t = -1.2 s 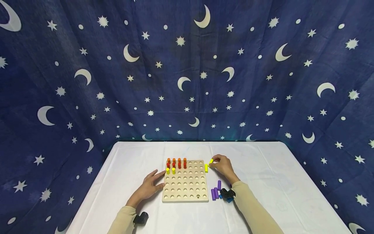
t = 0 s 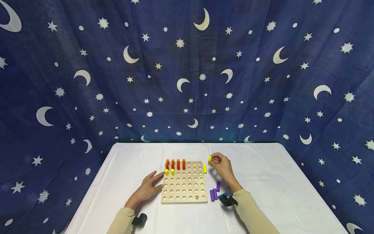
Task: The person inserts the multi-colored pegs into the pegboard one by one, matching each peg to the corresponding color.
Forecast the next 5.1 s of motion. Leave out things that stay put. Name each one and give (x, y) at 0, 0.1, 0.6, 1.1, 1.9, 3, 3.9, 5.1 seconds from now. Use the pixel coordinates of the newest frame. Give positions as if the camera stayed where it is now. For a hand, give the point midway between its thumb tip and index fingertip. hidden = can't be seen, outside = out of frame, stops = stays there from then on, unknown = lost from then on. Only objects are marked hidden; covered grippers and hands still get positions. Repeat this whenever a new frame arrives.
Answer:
yellow peg: (210, 159) (209, 159) (203, 160) (192, 163) (180, 169) stops
right hand: (211, 161) (210, 161) (204, 162) (192, 165) (181, 170) (179, 172) (194, 164) (207, 164)

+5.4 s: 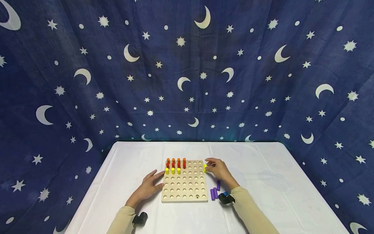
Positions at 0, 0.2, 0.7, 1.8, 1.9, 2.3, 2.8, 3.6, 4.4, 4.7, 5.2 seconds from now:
yellow peg: (205, 168) (205, 168) (205, 168) (207, 167) (207, 166) (204, 163) (199, 164) (186, 168) (185, 170) stops
right hand: (207, 166) (207, 166) (207, 168) (208, 167) (207, 167) (205, 166) (199, 166) (187, 170) (185, 172) (188, 169) (204, 166)

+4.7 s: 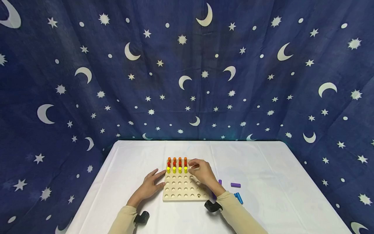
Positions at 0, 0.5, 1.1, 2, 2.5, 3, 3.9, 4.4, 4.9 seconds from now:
purple peg: (236, 185) (236, 185) (236, 185) (236, 185) (235, 184) (232, 181) (217, 171) (201, 172) (187, 174)
right hand: (190, 168) (205, 165) (226, 173) (241, 186) (241, 186) (237, 181) (218, 171) (202, 172) (188, 173)

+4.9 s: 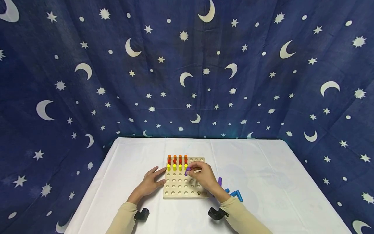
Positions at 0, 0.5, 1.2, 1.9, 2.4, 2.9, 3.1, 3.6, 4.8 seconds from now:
purple peg: (188, 172) (176, 171) (169, 172) stops
right hand: (188, 171) (176, 171) (169, 172) (169, 174) (171, 170) (185, 165) (192, 164) (207, 166) (222, 181)

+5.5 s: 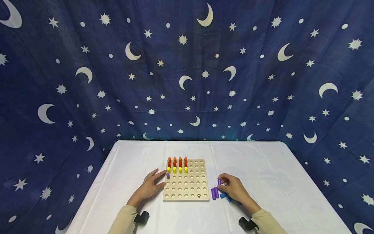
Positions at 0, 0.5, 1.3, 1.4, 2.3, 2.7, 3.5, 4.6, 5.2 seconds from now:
purple peg: (220, 183) (219, 177) (205, 170) (202, 170) (181, 170) (177, 172) (174, 175) stops
right hand: (220, 185) (220, 179) (205, 172) (202, 173) (182, 172) (176, 174) (175, 176) (192, 171) (208, 175)

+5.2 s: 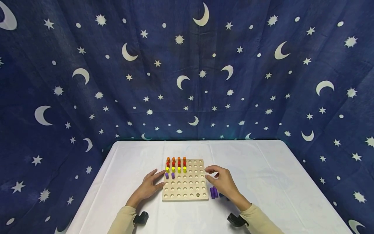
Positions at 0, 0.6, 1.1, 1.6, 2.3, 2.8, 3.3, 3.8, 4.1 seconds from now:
purple peg: (216, 192) (216, 192) (216, 192) (215, 191) (217, 179) (212, 172) (202, 169) (191, 168) (186, 169)
right hand: (206, 175) (215, 184) (216, 189) (215, 191) (218, 181) (213, 173) (202, 170) (191, 169) (185, 170)

